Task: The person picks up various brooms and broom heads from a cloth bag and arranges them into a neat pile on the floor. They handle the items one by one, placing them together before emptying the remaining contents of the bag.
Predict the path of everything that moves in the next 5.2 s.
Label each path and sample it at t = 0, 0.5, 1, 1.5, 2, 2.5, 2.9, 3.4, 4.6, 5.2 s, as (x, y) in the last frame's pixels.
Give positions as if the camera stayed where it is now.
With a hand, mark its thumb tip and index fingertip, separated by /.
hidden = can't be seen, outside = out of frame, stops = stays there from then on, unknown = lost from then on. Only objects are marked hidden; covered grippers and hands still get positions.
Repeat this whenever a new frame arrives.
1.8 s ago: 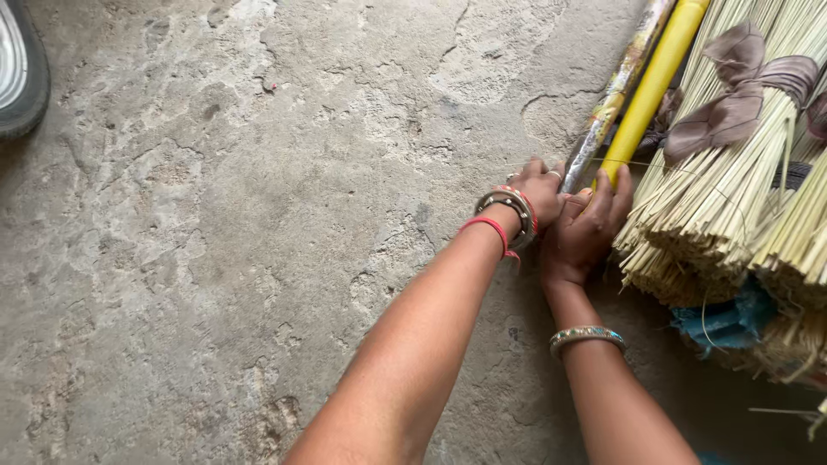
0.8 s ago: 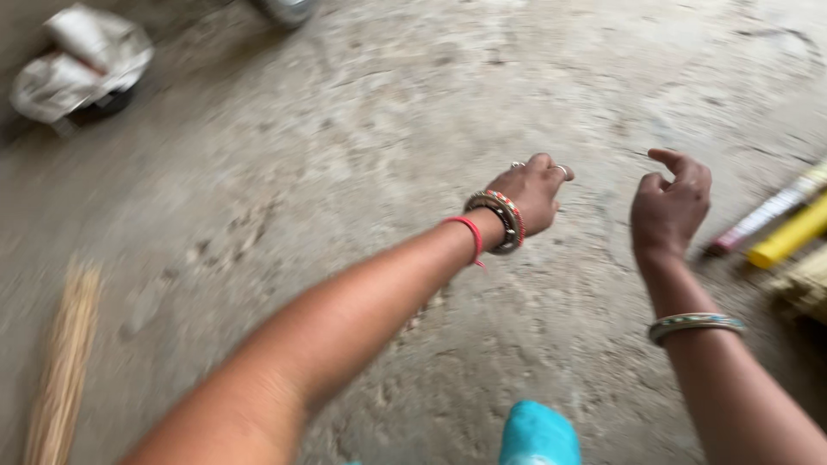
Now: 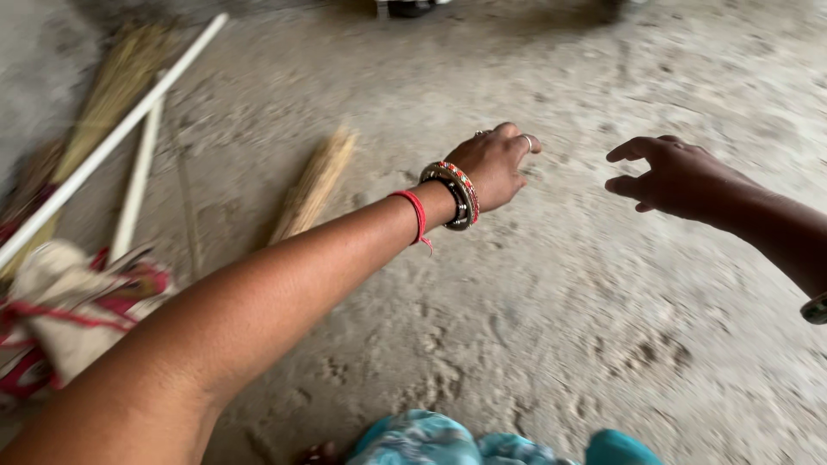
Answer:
long white plastic pipe: (110, 142) (110, 142) (110, 142) (110, 142) (110, 142) (110, 142) (110, 142) (110, 142) (110, 142) (76, 135)
left hand: (519, 182)/(534, 151) (342, 184)/(344, 158) (253, 200)/(255, 186) (197, 184)/(199, 168) (131, 209)/(136, 190) (137, 169)/(143, 157) (110, 165)/(123, 157) (35, 209)/(36, 205) (58, 238)/(57, 237) (38, 241)/(36, 241)
right hand: (608, 187)/(617, 160) (394, 181)/(398, 153) (298, 197)/(303, 176) (276, 170)/(275, 151) (210, 208)/(208, 198) (235, 156)/(238, 152) (189, 163)/(195, 163) (83, 196)/(96, 194) (142, 211)/(155, 216) (145, 213)/(157, 220)

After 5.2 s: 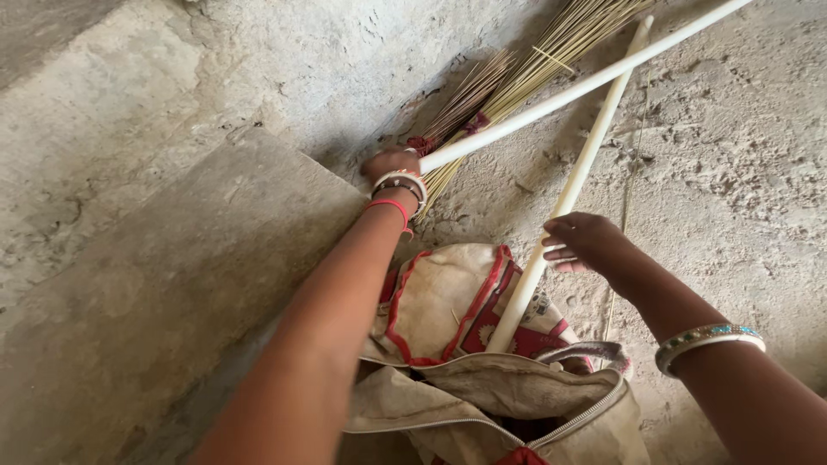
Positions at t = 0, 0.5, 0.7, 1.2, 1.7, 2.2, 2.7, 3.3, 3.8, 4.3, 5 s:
long white plastic pipe: (569, 96) (557, 87) (561, 75) (672, 168) (657, 163) stops
yellow straw broom with maroon tie: (527, 80) (527, 80) (527, 80) (527, 80) (527, 80) (512, 96) (556, 107) (619, 97) (636, 63) (633, 59) (688, 81)
left hand: (406, 171)/(399, 166) (411, 146)/(409, 141) (430, 123)/(430, 117) (616, 281)/(582, 273) (459, 184)/(445, 165) (429, 173)/(416, 154) (514, 207)/(493, 192) (620, 174)/(572, 152) (658, 170)/(650, 95) (711, 203)/(692, 122) (675, 146)/(669, 186)
right hand: (550, 225)/(545, 230) (562, 207)/(553, 217) (560, 205)/(550, 217) (634, 236)/(630, 225) (493, 227)/(497, 224) (495, 217)/(490, 222) (551, 170)/(511, 200) (596, 169)/(576, 172) (638, 113)/(610, 110) (609, 112)/(580, 110) (675, 170)/(652, 181)

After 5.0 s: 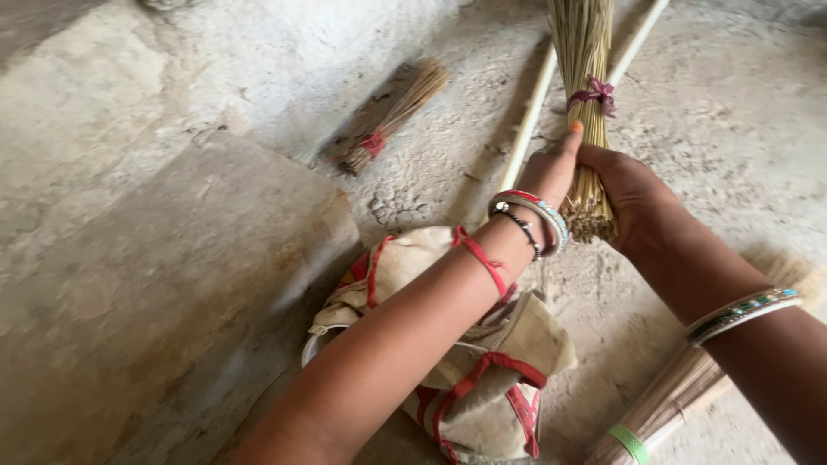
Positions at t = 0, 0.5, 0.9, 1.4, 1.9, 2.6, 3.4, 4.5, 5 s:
yellow straw broom with maroon tie: (588, 80) (776, 102) outside outside hidden hidden hidden hidden hidden
left hand: (575, 125)/(578, 162) (731, 141)/(729, 191) outside outside unknown
right hand: (575, 142)/(560, 153) (745, 205)/(724, 221) outside outside unknown

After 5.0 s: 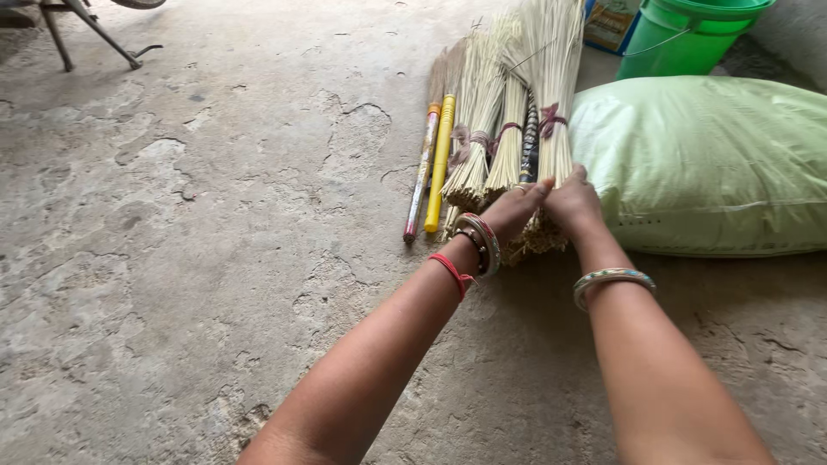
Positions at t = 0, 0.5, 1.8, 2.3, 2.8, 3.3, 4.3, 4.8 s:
yellow straw broom with maroon tie: (556, 101) (550, 101) (527, 141) (527, 141) hidden hidden hidden hidden
left hand: (552, 180)/(556, 183) (550, 163)/(536, 173) (393, 266)/(392, 264) (174, 307)/(189, 282) outside outside unknown
right hand: (538, 188)/(584, 168) (584, 169)/(594, 176) (433, 274)/(445, 265) (228, 299)/(240, 293) (12, 387)/(46, 366) outside unknown

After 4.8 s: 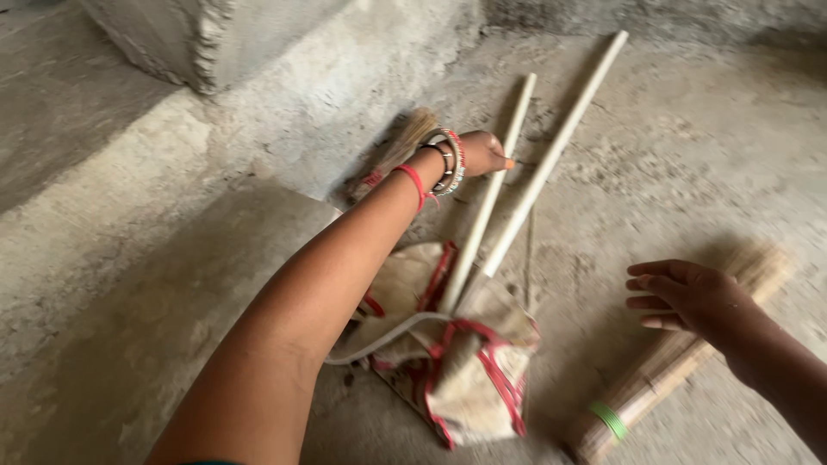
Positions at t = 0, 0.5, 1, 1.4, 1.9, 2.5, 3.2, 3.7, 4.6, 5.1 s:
short brown stick broom with red tie: (394, 152) (394, 152) (394, 152) (404, 149) (405, 152) (443, 153) (594, 166) outside hidden hidden
left hand: (511, 166)/(498, 165) (420, 172)/(409, 174) (402, 193)/(393, 193) (392, 185)/(377, 183) (389, 194)/(373, 193) (471, 194)/(471, 201) (605, 174)/(575, 179) outside/(797, 238) unknown
right hand: (644, 272)/(636, 272) (496, 210)/(496, 217) (447, 202)/(447, 207) (436, 207)/(442, 215) (441, 214)/(444, 225) (469, 168)/(455, 188) (611, 182)/(598, 194) outside/(794, 289) unknown

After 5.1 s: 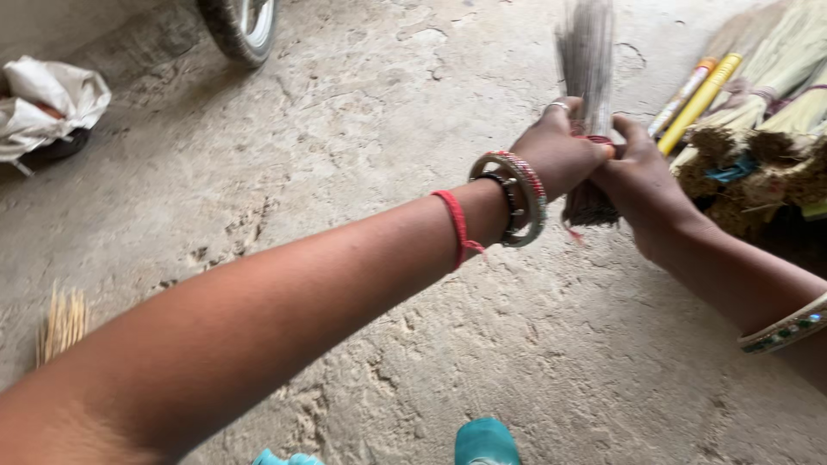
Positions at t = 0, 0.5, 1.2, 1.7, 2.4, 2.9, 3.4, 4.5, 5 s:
short brown stick broom with red tie: (591, 110) (747, 97) outside outside outside outside hidden hidden hidden
left hand: (611, 149)/(567, 99) (696, 161)/(697, 123) outside (813, 176)/(822, 138) (774, 194)/(817, 160) (608, 180)/(623, 153) (462, 191)/(465, 137) outside outside
right hand: (576, 153)/(606, 123) (705, 139)/(728, 123) outside outside outside (652, 148)/(656, 127) (475, 169)/(478, 137) unknown

